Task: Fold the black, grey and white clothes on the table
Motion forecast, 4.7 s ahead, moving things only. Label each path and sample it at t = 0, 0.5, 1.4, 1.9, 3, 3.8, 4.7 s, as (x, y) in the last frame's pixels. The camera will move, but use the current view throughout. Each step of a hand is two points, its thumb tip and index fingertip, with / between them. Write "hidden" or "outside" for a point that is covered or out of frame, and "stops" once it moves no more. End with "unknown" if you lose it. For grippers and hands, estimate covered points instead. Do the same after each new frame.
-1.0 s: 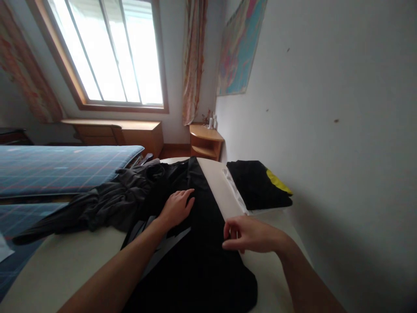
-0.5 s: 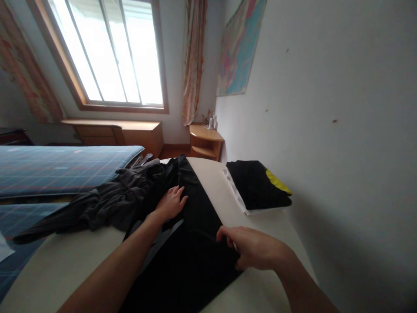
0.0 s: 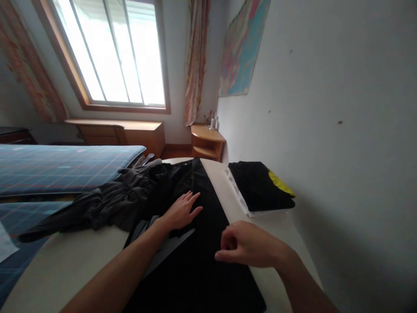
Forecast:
left hand: (201, 207)/(199, 194) (200, 206)/(200, 193) (254, 304)/(247, 298) (262, 305)/(254, 306) (228, 299)/(229, 249) (217, 279)/(227, 255) (145, 169)/(143, 167)
right hand: (218, 262)/(226, 257) (228, 247)/(236, 245) (224, 216)/(231, 227) (225, 217)/(230, 222) (222, 221)/(217, 214) (219, 216)/(217, 212) (213, 217)/(211, 206)

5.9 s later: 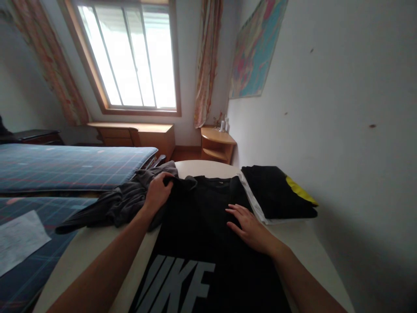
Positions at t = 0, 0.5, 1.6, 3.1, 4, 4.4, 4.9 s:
black Nike T-shirt: (207, 243) (206, 242) (207, 237) (207, 238) (217, 240) (219, 239) (221, 239)
left hand: (172, 181)/(174, 178) (173, 208)/(183, 205) (175, 205)/(179, 203) (176, 205)/(181, 204) (200, 238)/(208, 230) (197, 232)/(201, 224) (209, 262)/(221, 237)
right hand: (228, 224)/(225, 211) (220, 210)/(222, 209) (188, 180)/(189, 175) (198, 204)/(205, 190) (198, 203)/(199, 193) (206, 189)/(205, 184) (216, 195)/(216, 188)

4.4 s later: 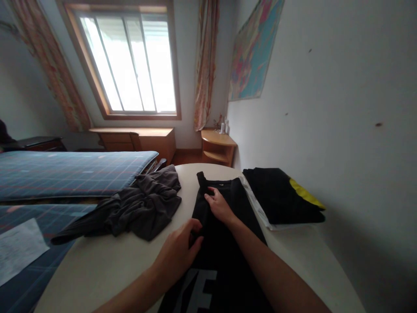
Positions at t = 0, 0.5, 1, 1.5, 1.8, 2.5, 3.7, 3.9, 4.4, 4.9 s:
black Nike T-shirt: (222, 247) (224, 247) (218, 244) (218, 241) (218, 242) (219, 242) (223, 246) (224, 246) (211, 240) (208, 238)
left hand: (198, 240)/(202, 231) (211, 273)/(224, 245) (204, 251)/(206, 237) (194, 255)/(200, 249) (198, 250)/(204, 250) (212, 263)/(219, 266) (211, 273)/(222, 244) (210, 277)/(221, 241) (200, 242)/(205, 226) (201, 241)/(201, 223)
right hand: (206, 194)/(206, 188) (218, 200)/(217, 192) (207, 210)/(209, 199) (213, 203)/(210, 197) (212, 202)/(206, 200) (214, 197)/(215, 198) (211, 202)/(209, 191) (208, 203)/(208, 194) (213, 212)/(216, 196) (214, 207)/(216, 195)

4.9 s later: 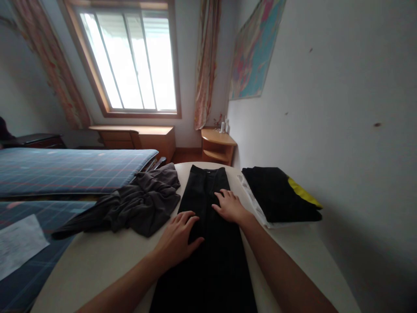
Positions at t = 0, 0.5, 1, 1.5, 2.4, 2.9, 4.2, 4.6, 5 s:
black Nike T-shirt: (206, 235) (209, 232) (207, 231) (210, 227) (209, 223) (210, 222) (210, 219) (210, 217) (210, 214)
left hand: (199, 238)/(199, 220) (199, 244)/(202, 221) (201, 254)/(202, 241) (207, 310)/(212, 271) (200, 292)/(207, 259) (199, 289)/(206, 260) (201, 278)/(213, 263) (195, 293)/(203, 266) (187, 246)/(192, 242)
right hand: (212, 205)/(215, 193) (211, 199)/(214, 187) (204, 238)/(205, 216) (223, 254)/(213, 243) (224, 287)/(220, 283) (216, 305)/(212, 276) (215, 291)/(212, 269) (216, 265)/(211, 261) (249, 281)/(238, 263)

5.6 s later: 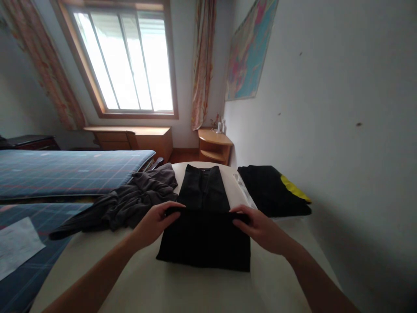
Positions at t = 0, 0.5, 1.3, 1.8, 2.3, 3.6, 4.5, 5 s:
black Nike T-shirt: (205, 219) (204, 214) (203, 216) (208, 237) stops
left hand: (181, 216)/(184, 211) (179, 205)/(177, 190) (185, 256)/(191, 255) (184, 241)/(180, 235) (176, 249)/(167, 244) (183, 238)/(186, 224) (188, 218)/(192, 211) (200, 305)/(203, 300)
right hand: (234, 222)/(229, 217) (227, 203)/(225, 195) (222, 265)/(219, 264) (215, 241)/(212, 230) (215, 242)/(218, 231) (228, 239)/(228, 232) (227, 216)/(224, 211) (222, 267)/(219, 260)

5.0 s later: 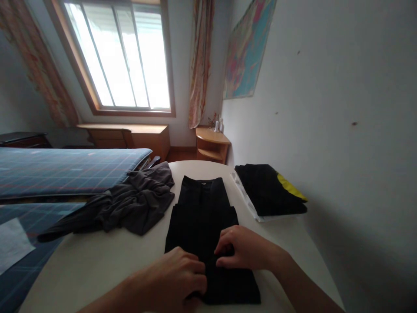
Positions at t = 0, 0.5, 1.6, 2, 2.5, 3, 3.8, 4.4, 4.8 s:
black Nike T-shirt: (206, 237) (209, 253) (206, 257) (205, 260) (205, 259) (206, 258) (210, 254) (209, 225) (207, 233)
right hand: (219, 267)/(216, 260) (221, 251)/(219, 234) (226, 215)/(224, 211) (224, 233)/(218, 220) (227, 210)/(224, 206) (221, 210)/(217, 204) (207, 237)/(203, 215) (206, 239)/(203, 218) (208, 254)/(202, 226)

